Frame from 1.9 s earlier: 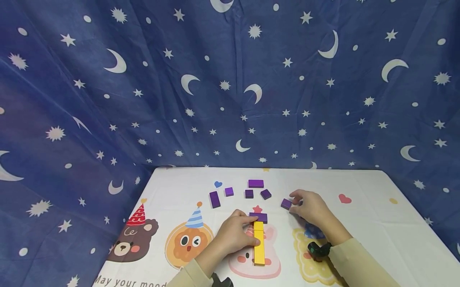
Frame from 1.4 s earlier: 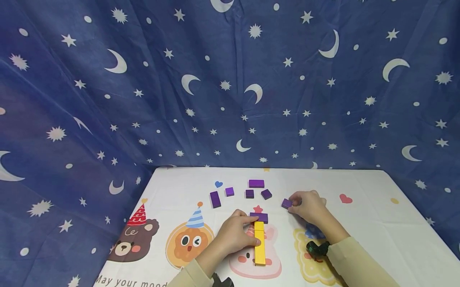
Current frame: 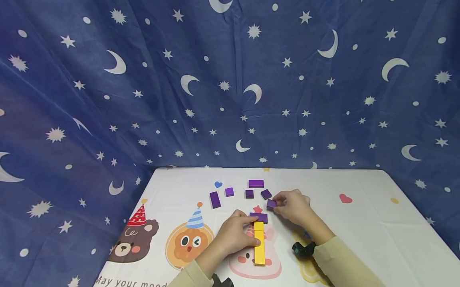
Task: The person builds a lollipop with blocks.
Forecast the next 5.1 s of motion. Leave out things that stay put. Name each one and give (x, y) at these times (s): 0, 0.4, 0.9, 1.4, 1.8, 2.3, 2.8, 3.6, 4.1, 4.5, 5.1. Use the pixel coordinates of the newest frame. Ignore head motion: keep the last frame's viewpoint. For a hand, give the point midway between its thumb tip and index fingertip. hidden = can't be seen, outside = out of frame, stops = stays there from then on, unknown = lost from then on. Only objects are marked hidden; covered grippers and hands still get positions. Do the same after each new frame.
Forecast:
small purple square block: (271, 205) (264, 205) (259, 207) (256, 208) stops
right hand: (273, 206) (266, 206) (261, 207) (257, 208) stops

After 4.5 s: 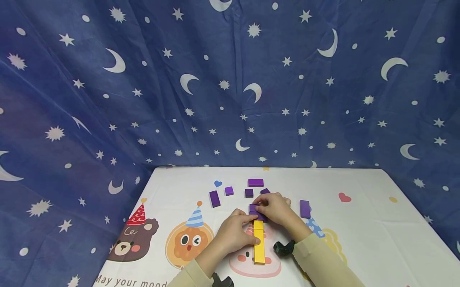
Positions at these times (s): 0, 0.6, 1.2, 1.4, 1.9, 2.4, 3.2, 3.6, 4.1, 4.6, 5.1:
right hand: (254, 207) (254, 206) (254, 206) (254, 206) (258, 203) (264, 200) (269, 194) (270, 192) (267, 191) stops

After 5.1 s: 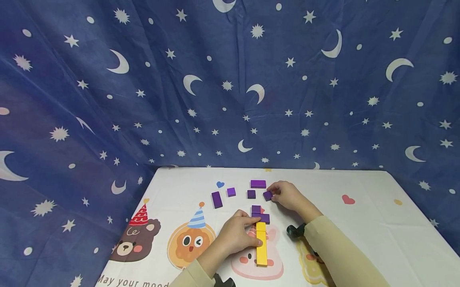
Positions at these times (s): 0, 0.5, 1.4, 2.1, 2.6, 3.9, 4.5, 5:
small purple square block: (267, 195) (267, 196) (265, 202) (265, 205) (265, 207) stops
right hand: (269, 195) (269, 195) (266, 202) (266, 207) (265, 205) (265, 208) stops

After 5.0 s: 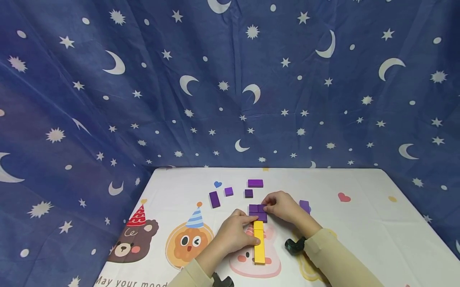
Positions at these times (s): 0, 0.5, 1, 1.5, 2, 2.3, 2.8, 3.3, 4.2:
left hand: (258, 229) (259, 229) (257, 225) (259, 219) stops
right hand: (262, 207) (262, 207) (262, 208) (262, 208) (262, 208) (263, 207) (262, 207) (264, 205) (273, 204)

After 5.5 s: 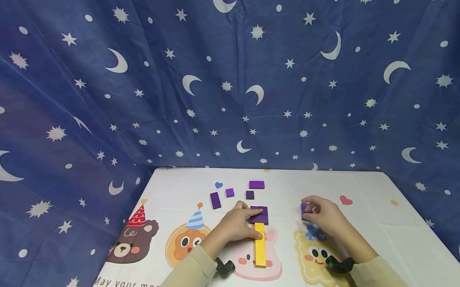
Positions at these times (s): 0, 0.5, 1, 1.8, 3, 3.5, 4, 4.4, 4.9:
purple rectangular block: (306, 210) (306, 210) (306, 210) (306, 211) (296, 209) (287, 207) (278, 206) (273, 207) (272, 206)
right hand: (302, 209) (309, 210) (310, 212) (308, 212) (297, 210) (288, 209) (279, 208) (275, 208) (273, 208)

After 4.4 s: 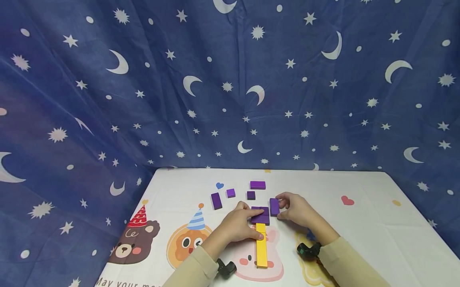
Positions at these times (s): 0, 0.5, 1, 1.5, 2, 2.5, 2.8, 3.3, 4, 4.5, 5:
left hand: (263, 223) (263, 223) (263, 223) (263, 223) (263, 223) (263, 223) (263, 223) (263, 223) (263, 222) (260, 217) (255, 214)

